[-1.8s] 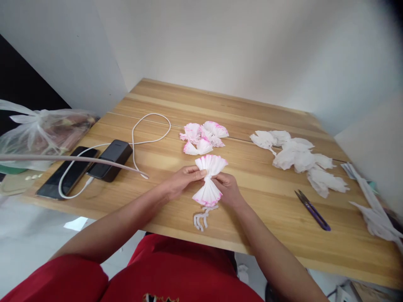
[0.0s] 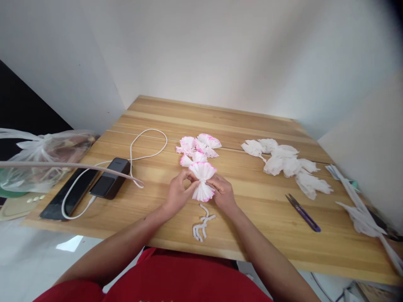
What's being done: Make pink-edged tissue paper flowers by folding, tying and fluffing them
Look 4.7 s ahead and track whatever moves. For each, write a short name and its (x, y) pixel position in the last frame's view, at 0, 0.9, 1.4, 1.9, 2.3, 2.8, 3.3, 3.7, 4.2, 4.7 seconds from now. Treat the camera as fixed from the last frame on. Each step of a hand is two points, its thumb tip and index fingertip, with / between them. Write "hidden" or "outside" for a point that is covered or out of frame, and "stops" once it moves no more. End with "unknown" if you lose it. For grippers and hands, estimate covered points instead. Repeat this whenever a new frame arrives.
pink-edged white tissue flower: (203, 180) (201, 191) (200, 188) (197, 183) (201, 184) (204, 179) (201, 179) (202, 179) (209, 182) (202, 190)
left hand: (198, 180)/(194, 179) (213, 195)/(214, 199) (213, 193)/(214, 190) (207, 190)/(212, 192) (208, 192)/(214, 187) (197, 174)/(200, 173) (200, 183)/(206, 176) (200, 185)/(206, 173) (209, 194)/(211, 183) (212, 196)/(213, 189)
right hand: (207, 183)/(203, 185) (201, 196)/(201, 199) (202, 194)/(206, 203) (202, 191)/(206, 199) (206, 193)/(208, 200) (210, 186)/(204, 181) (206, 184)/(203, 183) (207, 183)/(204, 184) (207, 189)/(204, 186) (200, 195)/(207, 202)

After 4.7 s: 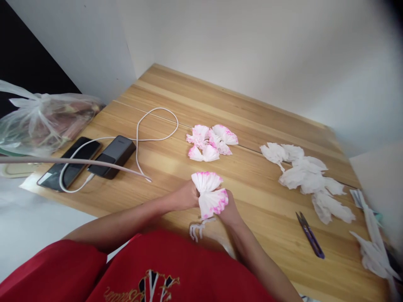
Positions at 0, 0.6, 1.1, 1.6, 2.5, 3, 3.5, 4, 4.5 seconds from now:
pink-edged white tissue flower: (208, 193) (206, 188) (203, 185) (216, 182) (215, 182) (221, 194) (218, 197) (221, 200) (222, 195)
left hand: (220, 204)/(222, 196) (221, 202)/(215, 192) (212, 186)/(216, 188) (220, 203)/(220, 178) (210, 186)/(216, 183) (211, 190)/(218, 181) (215, 188)/(207, 190) (212, 190)/(212, 193) (211, 188)/(211, 189)
right hand: (205, 198)/(211, 207) (203, 197)/(207, 204) (203, 193)/(201, 198) (219, 190)/(213, 187) (212, 186)/(211, 185) (213, 187)/(213, 189) (215, 188)/(215, 189) (217, 189)/(216, 191) (218, 187)/(215, 185)

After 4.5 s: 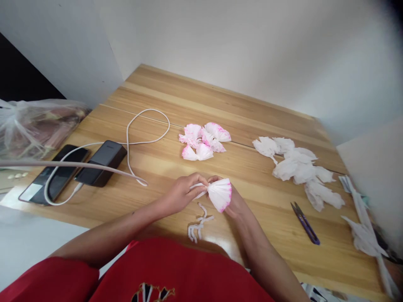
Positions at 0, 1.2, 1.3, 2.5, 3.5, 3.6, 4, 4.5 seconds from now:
pink-edged white tissue flower: (217, 193) (205, 186) (205, 184) (201, 178) (197, 176) (199, 178) (197, 173) (205, 174)
left hand: (206, 187)/(206, 188) (224, 191)/(224, 182) (223, 192)/(223, 182) (218, 185)/(214, 180) (209, 173)/(217, 182) (210, 175)/(217, 180) (206, 163)/(213, 174) (213, 164)/(219, 172)
right hand: (213, 185)/(210, 183) (206, 190)/(207, 186) (206, 189)/(207, 187) (207, 188)/(206, 192) (203, 186)/(199, 182) (203, 187)/(199, 185) (205, 187)/(202, 193) (214, 189)/(207, 188)

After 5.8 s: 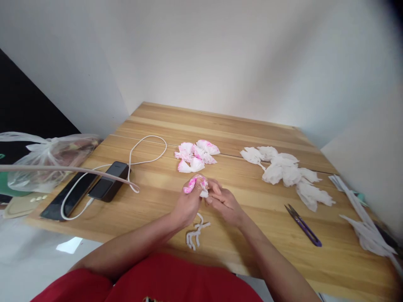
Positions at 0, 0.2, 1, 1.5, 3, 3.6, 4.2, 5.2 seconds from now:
pink-edged white tissue flower: (197, 185) (198, 188) (204, 182) (193, 173) (216, 186) (204, 177) (214, 177) (212, 176)
left hand: (205, 178)/(213, 192) (207, 183)/(215, 191) (210, 191)/(210, 188) (201, 184)/(202, 192) (209, 196)/(212, 204) (202, 189)/(204, 190) (203, 187)/(205, 194) (205, 187)/(201, 196)
right hand: (206, 199)/(208, 208) (205, 196)/(205, 208) (208, 191)/(207, 194) (212, 186)/(208, 186) (213, 194)/(199, 192) (205, 190)/(203, 189) stops

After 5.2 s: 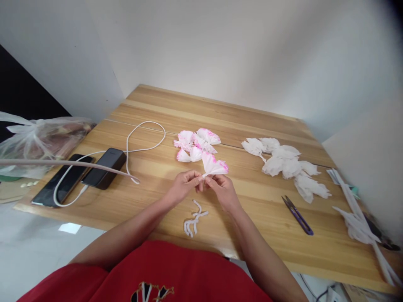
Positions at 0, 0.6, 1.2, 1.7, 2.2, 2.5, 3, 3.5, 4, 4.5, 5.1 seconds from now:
pink-edged white tissue flower: (213, 166) (207, 168) (206, 171) (203, 170) (206, 170) (210, 169) (199, 180) (198, 181) (206, 211) (198, 183) (201, 181)
left hand: (206, 178)/(201, 186) (202, 177)/(200, 179) (200, 179)/(199, 179) (199, 177)/(200, 177) (203, 180)/(205, 183) (201, 173)/(205, 175) (206, 182)/(205, 179) (208, 186)/(202, 186) (209, 206)/(212, 202) unknown
right hand: (206, 178)/(205, 180) (204, 180)/(205, 181) (206, 181)/(205, 183) (208, 181)/(206, 183) (212, 176)/(210, 181) (222, 175)/(219, 178) (211, 184)/(210, 184) (213, 186)/(214, 193) (217, 202)/(219, 207) (218, 187)/(211, 183) (218, 187)/(214, 185)

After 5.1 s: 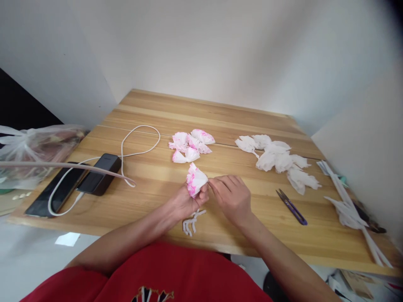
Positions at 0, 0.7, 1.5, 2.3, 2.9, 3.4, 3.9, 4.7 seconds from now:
pink-edged white tissue flower: (196, 180) (201, 209) (210, 155) (213, 139) (216, 133) (217, 134) (230, 141) (230, 154)
left hand: (204, 185)/(200, 184) (205, 200)/(213, 204) (212, 164)/(209, 168) (215, 148)/(211, 151) (215, 145)/(211, 153) (213, 145)/(209, 155) (208, 160)/(207, 165) (177, 168)/(183, 168)
right hand: (213, 185)/(209, 183) (210, 197)/(210, 202) (213, 161)/(208, 168) (203, 148)/(204, 149) (213, 138)/(212, 151) (209, 142)/(208, 152) (224, 142)/(219, 142) (228, 157)/(224, 158)

